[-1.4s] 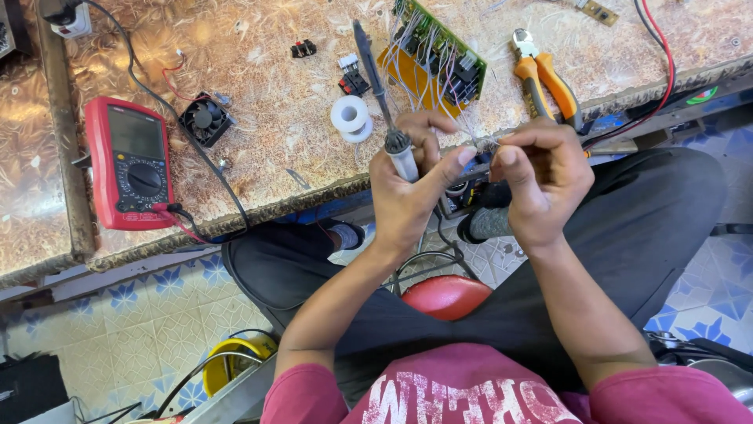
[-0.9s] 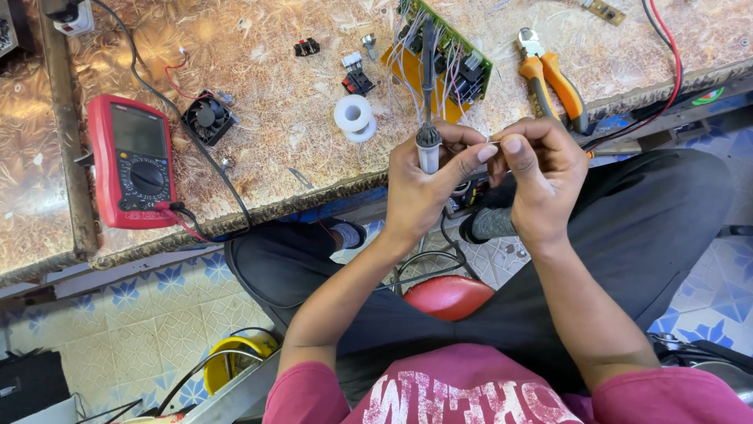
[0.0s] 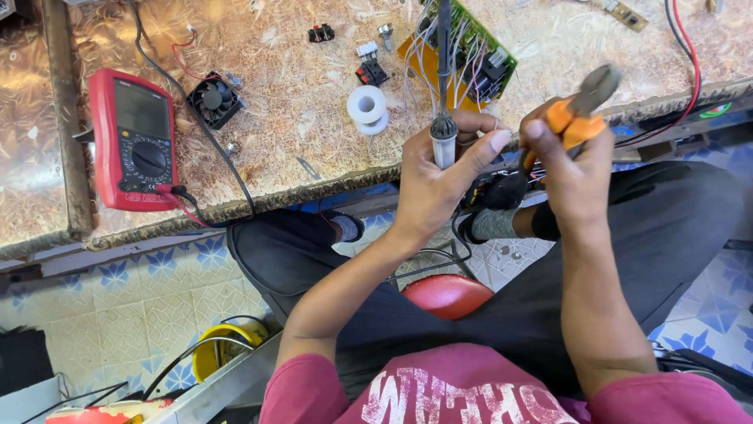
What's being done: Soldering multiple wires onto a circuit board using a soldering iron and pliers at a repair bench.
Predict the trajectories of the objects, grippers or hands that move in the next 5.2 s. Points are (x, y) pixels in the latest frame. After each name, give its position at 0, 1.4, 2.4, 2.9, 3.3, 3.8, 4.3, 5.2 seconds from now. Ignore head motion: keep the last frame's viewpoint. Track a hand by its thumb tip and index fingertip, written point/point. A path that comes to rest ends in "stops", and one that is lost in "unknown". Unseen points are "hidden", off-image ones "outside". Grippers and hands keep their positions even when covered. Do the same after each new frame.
soldering iron with grey handle: (444, 120) (446, 113) (446, 111) (440, 105) (437, 90) (437, 92) (441, 95) (456, 105)
orange-handled cutting pliers: (571, 120) (530, 135) (529, 134) (523, 137) (506, 148) (522, 141) (533, 134) (530, 136)
left hand: (504, 138)/(503, 130) (485, 137)/(499, 133) (483, 131)/(497, 130) (473, 137)/(493, 133) (473, 133)/(490, 130) (478, 131)/(495, 129) (483, 122)/(499, 123) (488, 137)/(499, 143)
right hand: (530, 124)/(536, 130) (528, 116)/(525, 108) (528, 114)/(524, 101) (517, 126)/(519, 123) (485, 149)/(490, 143) (489, 152)/(487, 145) (510, 126)/(524, 109) (524, 121)/(524, 118)

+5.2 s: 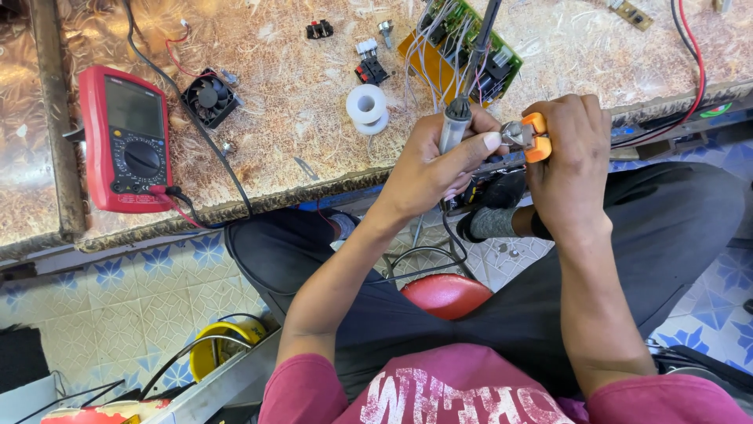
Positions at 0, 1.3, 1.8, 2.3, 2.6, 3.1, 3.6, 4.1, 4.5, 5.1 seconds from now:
soldering iron with grey handle: (460, 105) (449, 103) (437, 116) (466, 139) (526, 152) (702, 113) (655, 130) (663, 124) (622, 115) (596, 93)
orange-handled cutting pliers: (535, 137) (564, 110) (557, 61) (561, 68) stops
white solder spool: (367, 107) (367, 107) (367, 107) (367, 107) (367, 107) (370, 108) (363, 88) (417, 138) (424, 142) (446, 156)
thin white wire pair: (480, 101) (482, 101) (476, 103) (462, 111) stops
thin pink wire: hidden hidden hidden hidden hidden (485, 109) (485, 109) (485, 109) (485, 109) (515, 101)
left hand: (493, 139)/(504, 144) (485, 133)/(514, 123) (475, 138)/(499, 124) (491, 164)/(549, 158) (520, 202)/(545, 157) (386, 132)/(360, 87) (378, 105)/(359, 67) (452, 142)/(441, 121) (454, 134)/(438, 105) (499, 179)/(479, 153)
right hand: (529, 120)/(529, 118) (538, 118)/(599, 64) (574, 55)/(588, 37) (465, 197)/(480, 214) (537, 212)/(579, 218) outside/(687, 161) (736, 115)/(688, 124) (742, 114)/(687, 118) (565, 165)/(564, 148) (525, 155)/(560, 141)

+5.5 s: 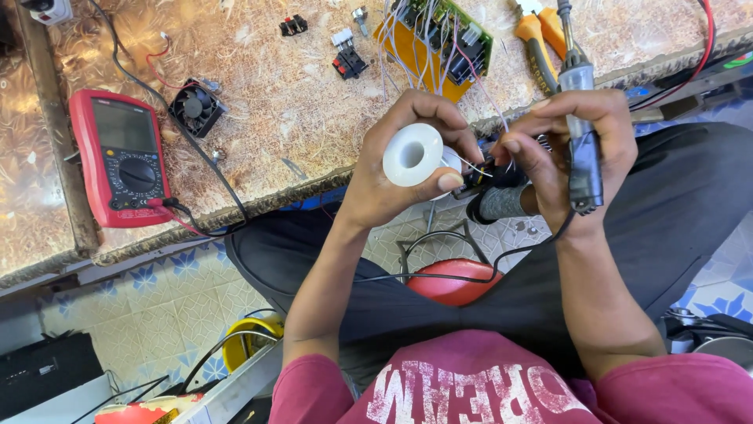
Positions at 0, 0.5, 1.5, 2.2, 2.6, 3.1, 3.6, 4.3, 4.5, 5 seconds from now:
soldering iron with grey handle: (574, 61) (587, 61) (676, 34) (686, 44) (541, 146) (493, 127) (546, 114) (636, 104) (676, 149) (627, 159)
white solder spool: (416, 157) (385, 146) (394, 124) (378, 126) (377, 128) (367, 127) (391, 178) (406, 190) (407, 189) (418, 196)
thin white wire pair: (440, 82) (440, 82) (440, 82) (440, 82) (440, 82) (424, 108) (462, 105) (477, 104) stops
thin pink wire: (482, 85) (488, 81) (506, 50) (460, 54) (460, 54) (460, 54) hidden hidden hidden hidden
left hand: (459, 181)/(456, 126) (428, 162)/(417, 129) (435, 125)/(424, 121) (423, 131)/(403, 126) (424, 133)/(408, 129) (411, 124)/(406, 121) (446, 189)/(429, 168) (467, 202)/(443, 182) (469, 199)/(448, 181) (476, 201)/(469, 182)
right hand: (511, 136)/(551, 116) (517, 130)/(559, 110) (585, 69)/(613, 58) (578, 82)/(604, 66) (452, 184)/(475, 188) (426, 168)/(439, 165) (472, 175)/(501, 165) (553, 170)/(588, 161) (530, 211)/(593, 200) (497, 203)/(545, 205)

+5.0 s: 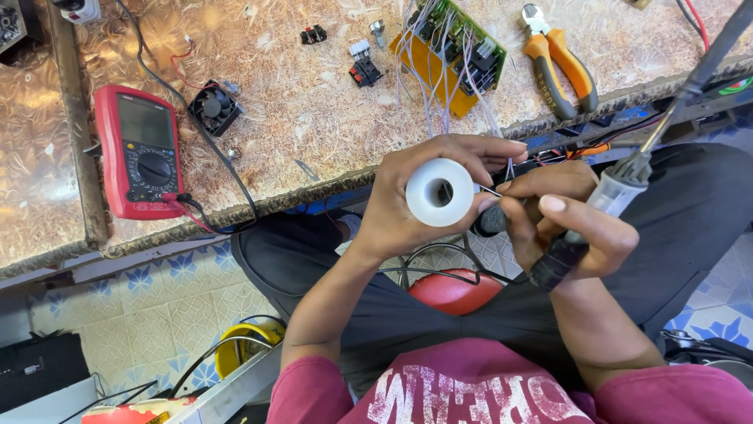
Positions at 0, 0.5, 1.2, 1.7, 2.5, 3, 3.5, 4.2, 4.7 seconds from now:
soldering iron with grey handle: (637, 165) (683, 159) (725, 196) (647, 216) (639, 209) (637, 207) (645, 212) (635, 213) (637, 214)
white solder spool: (441, 192) (428, 193) (410, 179) stops
thin white wire pair: (488, 114) (488, 110) (480, 112) (471, 114) (466, 114) stops
left hand: (493, 201)/(487, 183) (482, 188)/(472, 185) (460, 176)/(442, 171) stops
right hand: (512, 206)/(559, 206) (565, 214)/(609, 205) outside/(714, 233) (741, 212)/(712, 224) (730, 208)/(711, 222) (732, 213)/(706, 219) (738, 221)/(707, 219) (731, 229)/(700, 223) (732, 232)/(701, 222)

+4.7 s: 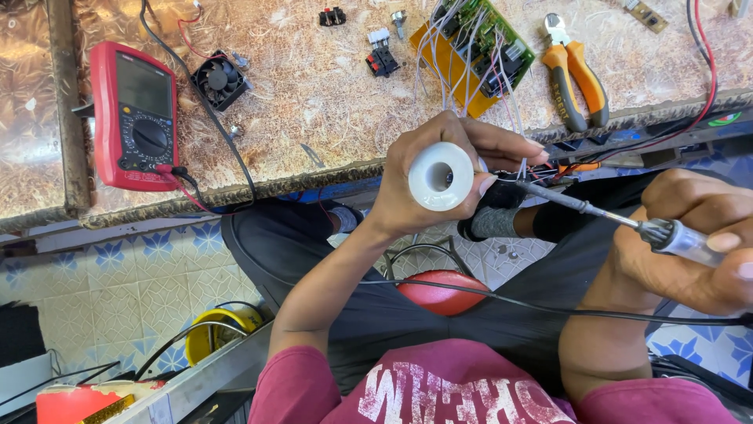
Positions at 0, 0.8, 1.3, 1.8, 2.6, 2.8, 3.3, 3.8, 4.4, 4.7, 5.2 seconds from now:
soldering iron with grey handle: (652, 231) (696, 203) (648, 205) stops
right hand: (747, 255)/(711, 244) (745, 237)/(725, 215) (706, 223)/(705, 212) (705, 226)/(704, 215) (708, 224)/(705, 212) (703, 222)/(700, 216) (711, 224)/(707, 214) (705, 225)/(702, 213) (712, 227)/(710, 214) (705, 229)/(704, 219) (705, 230)/(706, 213)

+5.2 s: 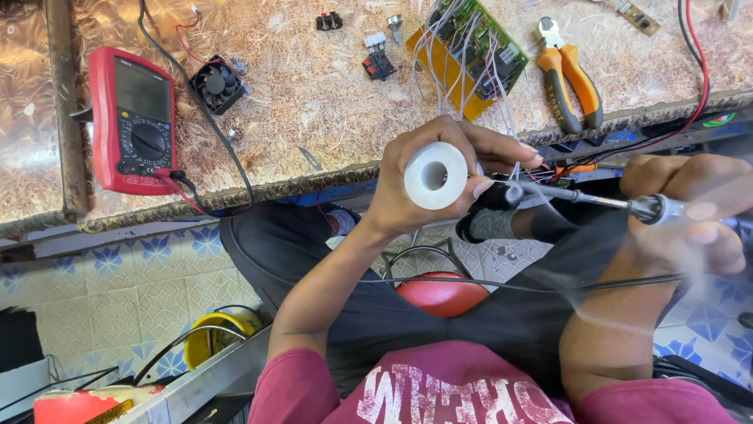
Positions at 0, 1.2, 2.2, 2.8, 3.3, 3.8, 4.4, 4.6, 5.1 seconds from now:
soldering iron with grey handle: (641, 207) (662, 199) (626, 198) (621, 201) (621, 200) (624, 196) (623, 197) (626, 196) (630, 197)
white solder spool: (435, 175) (423, 169) (419, 163) (419, 162) stops
thin white wire pair: (509, 115) (501, 103) (493, 99) stops
left hand: (487, 187)/(474, 175) (481, 175)/(466, 169) (473, 171)/(457, 158) stops
right hand: (698, 229)/(700, 213) (730, 223)/(709, 202) (674, 216)/(682, 206) (666, 221)/(675, 211) (664, 221)/(672, 213) (669, 218)/(676, 212) (669, 219)/(679, 208) (671, 216)/(680, 210) (674, 217)/(686, 203)

